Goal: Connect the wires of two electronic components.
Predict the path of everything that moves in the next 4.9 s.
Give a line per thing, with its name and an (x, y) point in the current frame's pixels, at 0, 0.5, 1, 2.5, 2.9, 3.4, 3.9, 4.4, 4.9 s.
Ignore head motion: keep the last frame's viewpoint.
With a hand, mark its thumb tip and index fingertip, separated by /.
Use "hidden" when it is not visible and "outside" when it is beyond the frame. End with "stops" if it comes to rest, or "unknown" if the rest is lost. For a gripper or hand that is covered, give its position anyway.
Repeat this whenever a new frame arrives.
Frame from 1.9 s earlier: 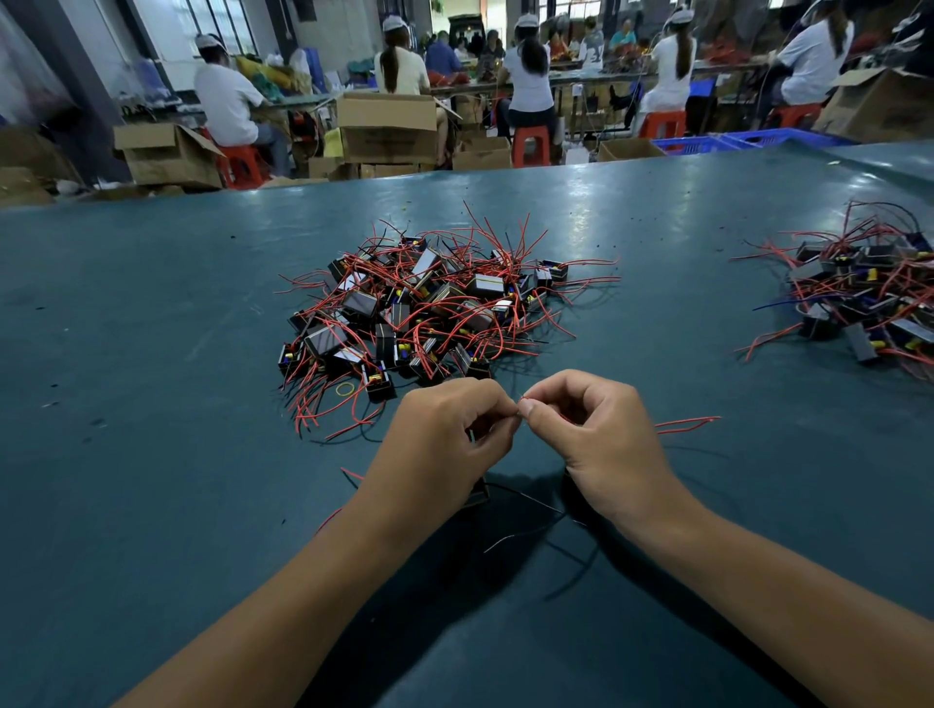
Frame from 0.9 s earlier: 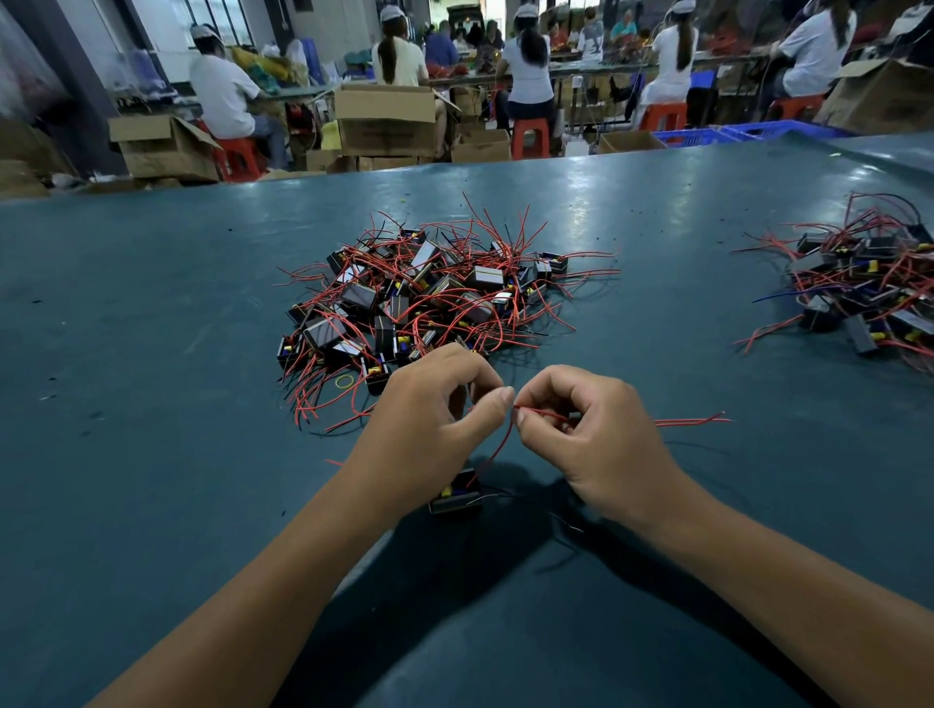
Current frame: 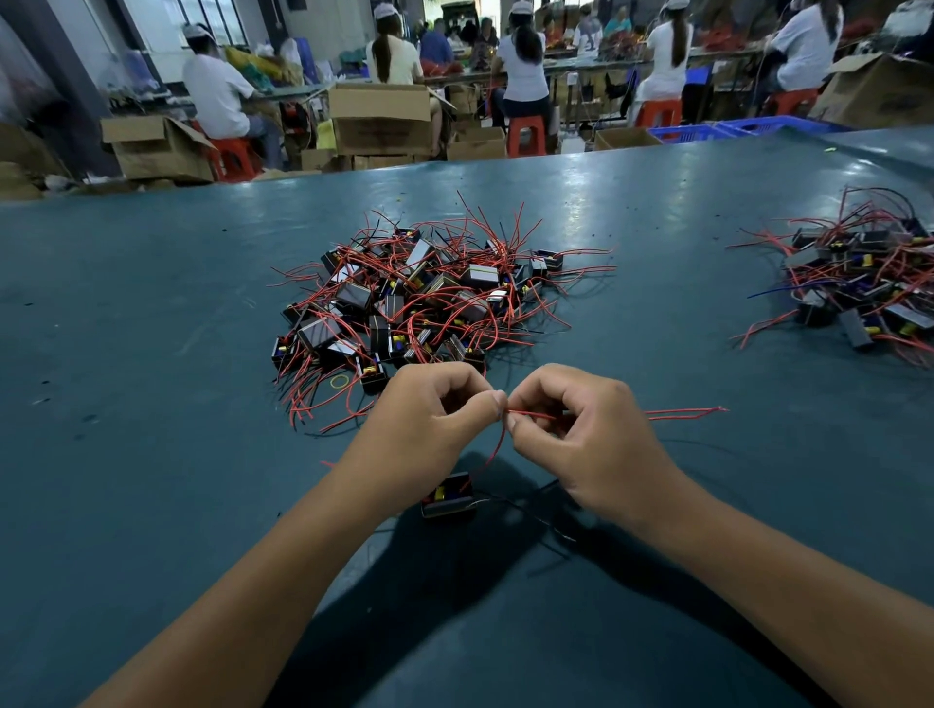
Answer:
left hand: (499, 391)/(497, 423) (498, 417)/(503, 402) (497, 416)/(491, 411) (494, 411)/(496, 393) (495, 405)/(498, 391) (499, 401)/(496, 397) (504, 402)/(496, 410) (503, 411)/(495, 433) (496, 396)/(495, 433)

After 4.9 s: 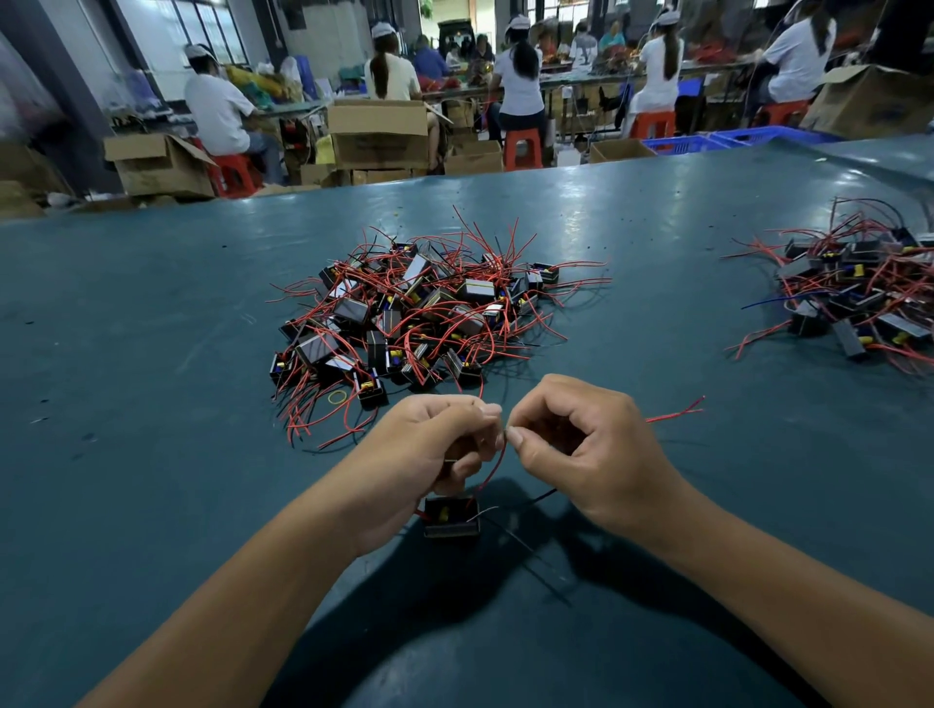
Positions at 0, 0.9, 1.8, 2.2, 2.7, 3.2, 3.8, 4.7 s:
black electronic module with red and black wires: (451, 517) (454, 493) (473, 463) hidden hidden hidden (470, 481) (464, 486)
left hand: (499, 410)/(498, 447) (508, 430)/(500, 441) (516, 469)/(534, 464) (483, 466)/(519, 466) (487, 477)/(521, 474) (507, 440)/(499, 459) (504, 427)/(498, 447) (513, 419)/(506, 442)
right hand: (511, 433)/(512, 440) (520, 406)/(523, 419) (537, 515)/(533, 478) (536, 515)/(534, 493) (538, 442)/(526, 448) (543, 389)/(537, 406) (521, 404)/(519, 412) (510, 407)/(514, 417)

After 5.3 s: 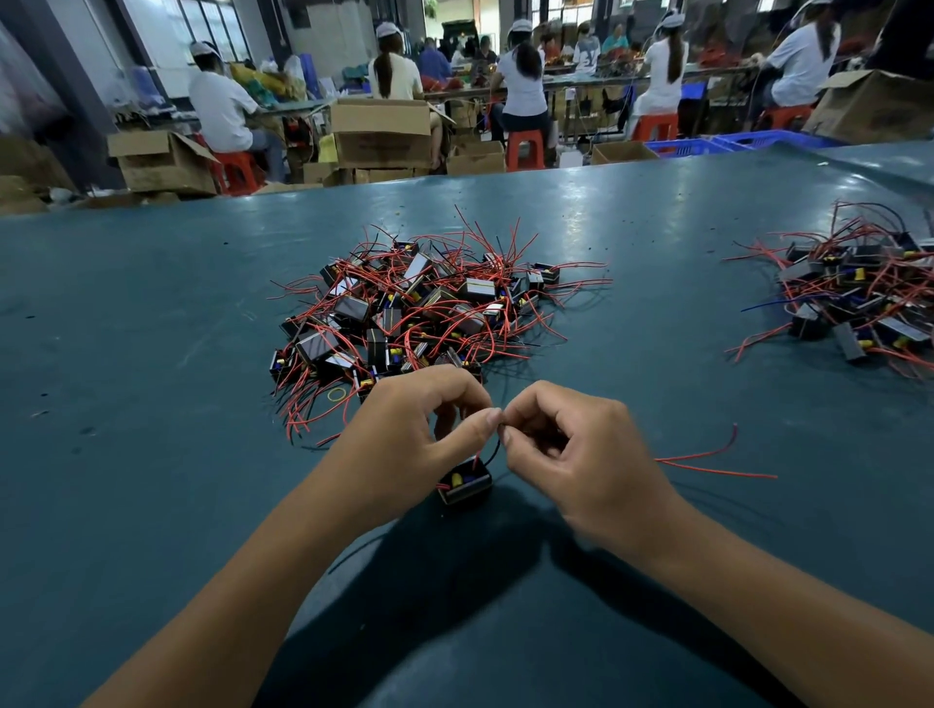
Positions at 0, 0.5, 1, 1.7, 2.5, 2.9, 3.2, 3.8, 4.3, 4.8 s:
black electronic module with red and black wires: (464, 482) (466, 486) (462, 486) (471, 494) (471, 491) (471, 491) (469, 494) (468, 490) (469, 493) (469, 501)
left hand: (498, 412)/(490, 424) (491, 429)/(480, 455) (490, 433)/(498, 412) (497, 425)/(489, 443) (491, 427)/(494, 414) (495, 421)/(492, 416) (502, 414)/(489, 428) (489, 407)/(497, 401) (501, 419)/(497, 407) (506, 416)/(491, 432)

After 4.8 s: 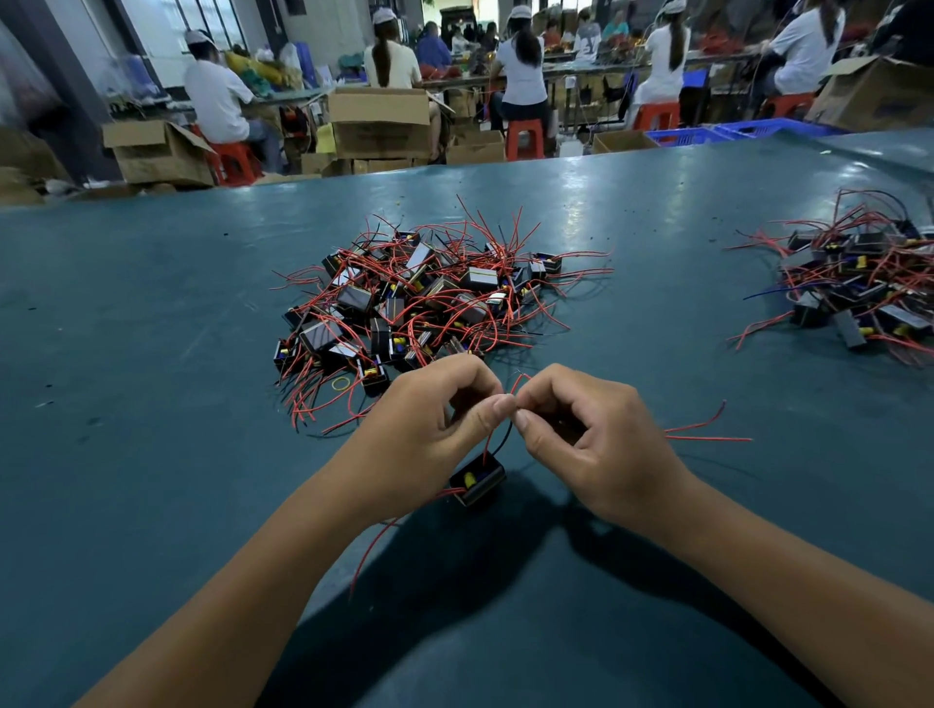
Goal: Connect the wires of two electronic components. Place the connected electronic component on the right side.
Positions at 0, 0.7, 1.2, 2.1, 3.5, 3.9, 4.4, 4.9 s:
black electronic module with red and black wires: (476, 480) (488, 471) (486, 462) (467, 464) (492, 417) (494, 414) (599, 357) (675, 315)
black electronic module with red and black wires: hidden hidden (586, 452) (606, 457) (528, 417) (527, 420) (621, 355) hidden
left hand: (511, 398)/(497, 414) (527, 422)/(512, 426) (485, 387)/(485, 399) (489, 488)/(471, 442) (519, 424)/(485, 413) (532, 419)/(490, 411) (519, 412)/(513, 407) (524, 411)/(522, 420)
right hand: (516, 412)/(513, 417) (522, 393)/(525, 405) (554, 352)/(553, 375) (578, 437)/(553, 417) (517, 423)/(543, 415) (493, 457)/(512, 405) (593, 368)/(627, 356) (704, 217)/(763, 175)

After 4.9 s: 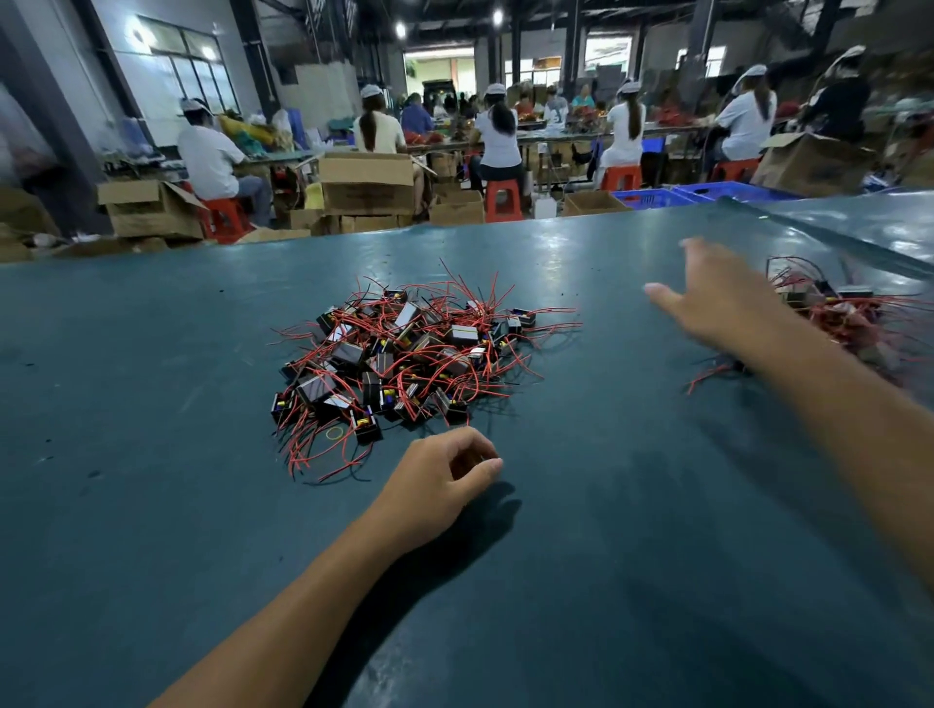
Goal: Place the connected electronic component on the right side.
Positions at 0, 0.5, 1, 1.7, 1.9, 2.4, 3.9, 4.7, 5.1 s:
black electronic module with red and black wires: (623, 373) (685, 338) stops
black electronic module with red and black wires: hidden hidden hidden (442, 289) (439, 312) (430, 447) (418, 489) (429, 488) (433, 492)
black electronic module with red and black wires: (464, 334) (464, 334) (462, 333) (459, 253) (481, 311) (502, 437) (560, 440) (562, 450) (556, 451)
left hand: (498, 457)/(496, 466) (391, 401)/(405, 409) (389, 399)/(409, 409) (409, 401)/(434, 417) (410, 392)/(449, 427) (429, 462)/(454, 414) (443, 468)/(444, 468) (443, 476)/(470, 478) (474, 493)/(480, 478)
right hand: (645, 286)/(690, 252) (475, 344)/(473, 336) (459, 338)/(458, 314) (461, 240)/(472, 249) (470, 316)/(474, 304) (513, 446)/(510, 438) (527, 435)/(531, 439) (533, 438)/(525, 432) (522, 457)/(523, 455)

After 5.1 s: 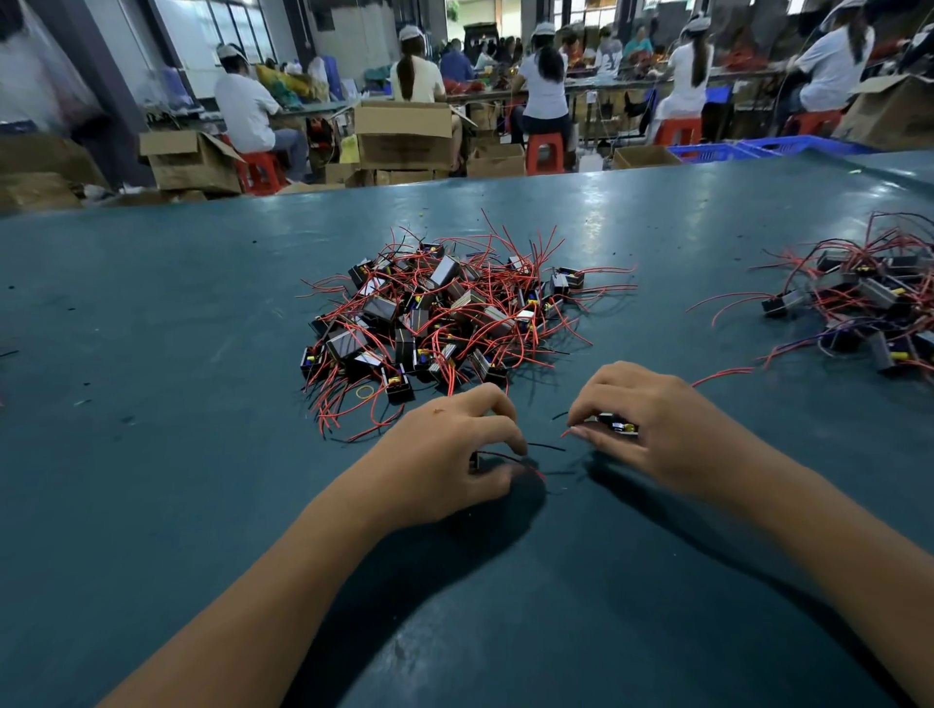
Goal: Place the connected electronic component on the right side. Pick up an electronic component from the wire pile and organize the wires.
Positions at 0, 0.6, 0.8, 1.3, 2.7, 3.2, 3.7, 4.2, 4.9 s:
black electronic module with red and black wires: (471, 463) hidden hidden hidden hidden hidden (505, 475) (506, 482) (494, 479)
black electronic module with red and black wires: (616, 426) (606, 439) (603, 436) (606, 431) (578, 455) (577, 456) hidden hidden hidden
left hand: (518, 467)/(524, 451) (548, 434)/(542, 431) (536, 424)/(531, 427) (535, 482)/(531, 456) (536, 422)/(533, 427) (540, 424)/(540, 429) (537, 399)/(536, 404) (532, 413)/(526, 438) (527, 429)/(529, 420)
right hand: (573, 430)/(575, 429) (559, 442)/(557, 439) (555, 435)/(557, 438) (566, 420)/(576, 427) (547, 411)/(548, 417) (542, 412)/(545, 419) (546, 412)/(553, 423) (545, 429)/(543, 433) (546, 432)/(548, 435)

